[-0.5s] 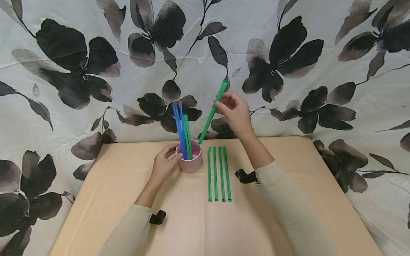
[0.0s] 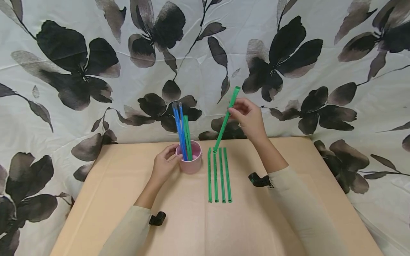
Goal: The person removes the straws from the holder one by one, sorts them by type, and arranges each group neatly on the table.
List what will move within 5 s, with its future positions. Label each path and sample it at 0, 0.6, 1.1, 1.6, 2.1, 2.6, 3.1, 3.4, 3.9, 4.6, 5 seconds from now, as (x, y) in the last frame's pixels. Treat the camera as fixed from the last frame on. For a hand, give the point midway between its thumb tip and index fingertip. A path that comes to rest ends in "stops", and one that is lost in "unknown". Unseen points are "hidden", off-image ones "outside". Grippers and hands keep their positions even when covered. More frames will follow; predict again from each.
green straw: (227, 119) (237, 143) (237, 162) (235, 171) (235, 169) (234, 170) (233, 171) stops
right hand: (228, 106) (239, 129) (237, 146) (234, 155) (231, 155) (231, 156) (230, 157) (231, 156) (220, 143) (195, 131) (187, 128)

